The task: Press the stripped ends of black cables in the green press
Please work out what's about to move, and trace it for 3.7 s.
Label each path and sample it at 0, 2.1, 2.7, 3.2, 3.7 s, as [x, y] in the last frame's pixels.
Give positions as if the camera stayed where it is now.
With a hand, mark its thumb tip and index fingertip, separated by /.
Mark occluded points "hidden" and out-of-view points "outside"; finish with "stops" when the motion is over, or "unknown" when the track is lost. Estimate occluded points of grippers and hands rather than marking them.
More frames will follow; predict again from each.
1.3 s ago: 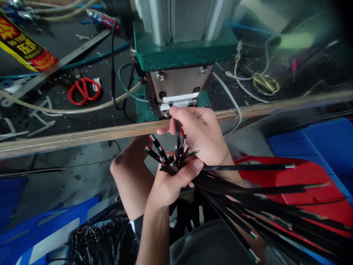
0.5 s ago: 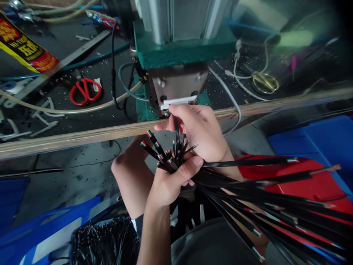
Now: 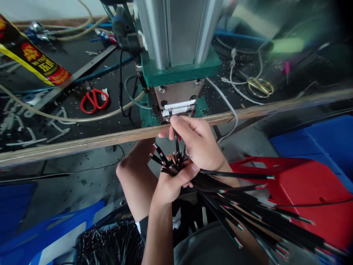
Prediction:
bundle of black cables: [208, 187] [221, 203] [205, 205] [205, 195] [205, 177]
right hand: [164, 109]/[174, 140] [209, 164]/[204, 191] [176, 180]/[182, 179] [170, 130]/[175, 144] [168, 114]/[173, 138]

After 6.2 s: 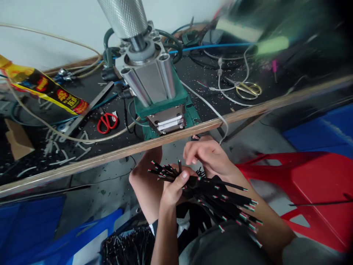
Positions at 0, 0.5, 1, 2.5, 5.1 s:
bundle of black cables: [203, 191] [200, 190] [194, 175] [194, 174] [199, 193]
left hand: [187, 169]/[186, 177] [190, 170]/[186, 178] [182, 157]/[185, 162] unknown
right hand: [193, 159]/[188, 171] [169, 151]/[182, 163] [156, 129]/[170, 146] [160, 135]/[170, 150] [170, 170]/[176, 173]

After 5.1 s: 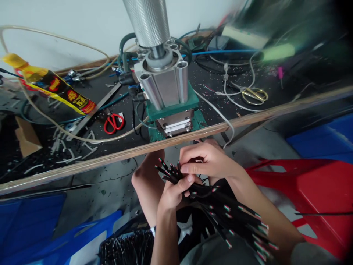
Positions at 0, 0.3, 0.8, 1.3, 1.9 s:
bundle of black cables: [207, 197] [204, 197] [204, 190] stops
right hand: [177, 173]/[183, 175] [177, 166]/[184, 171] [170, 136]/[175, 153] [165, 133]/[174, 154] [164, 130]/[174, 148]

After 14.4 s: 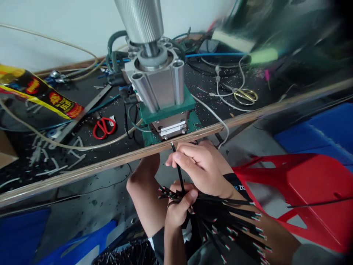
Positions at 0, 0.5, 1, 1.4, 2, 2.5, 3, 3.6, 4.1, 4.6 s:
bundle of black cables: [207, 208] [235, 243] [205, 204] [201, 197] [200, 197] [202, 197] [204, 205] [203, 195] [203, 196] [200, 199]
right hand: [172, 154]/[175, 170] [189, 172]/[193, 197] [166, 136]/[170, 157] [162, 136]/[169, 154] [165, 132]/[169, 150] [160, 134]/[171, 151] [170, 148]/[175, 166] [161, 132]/[171, 152] [158, 135]/[171, 151] [161, 134]/[170, 153]

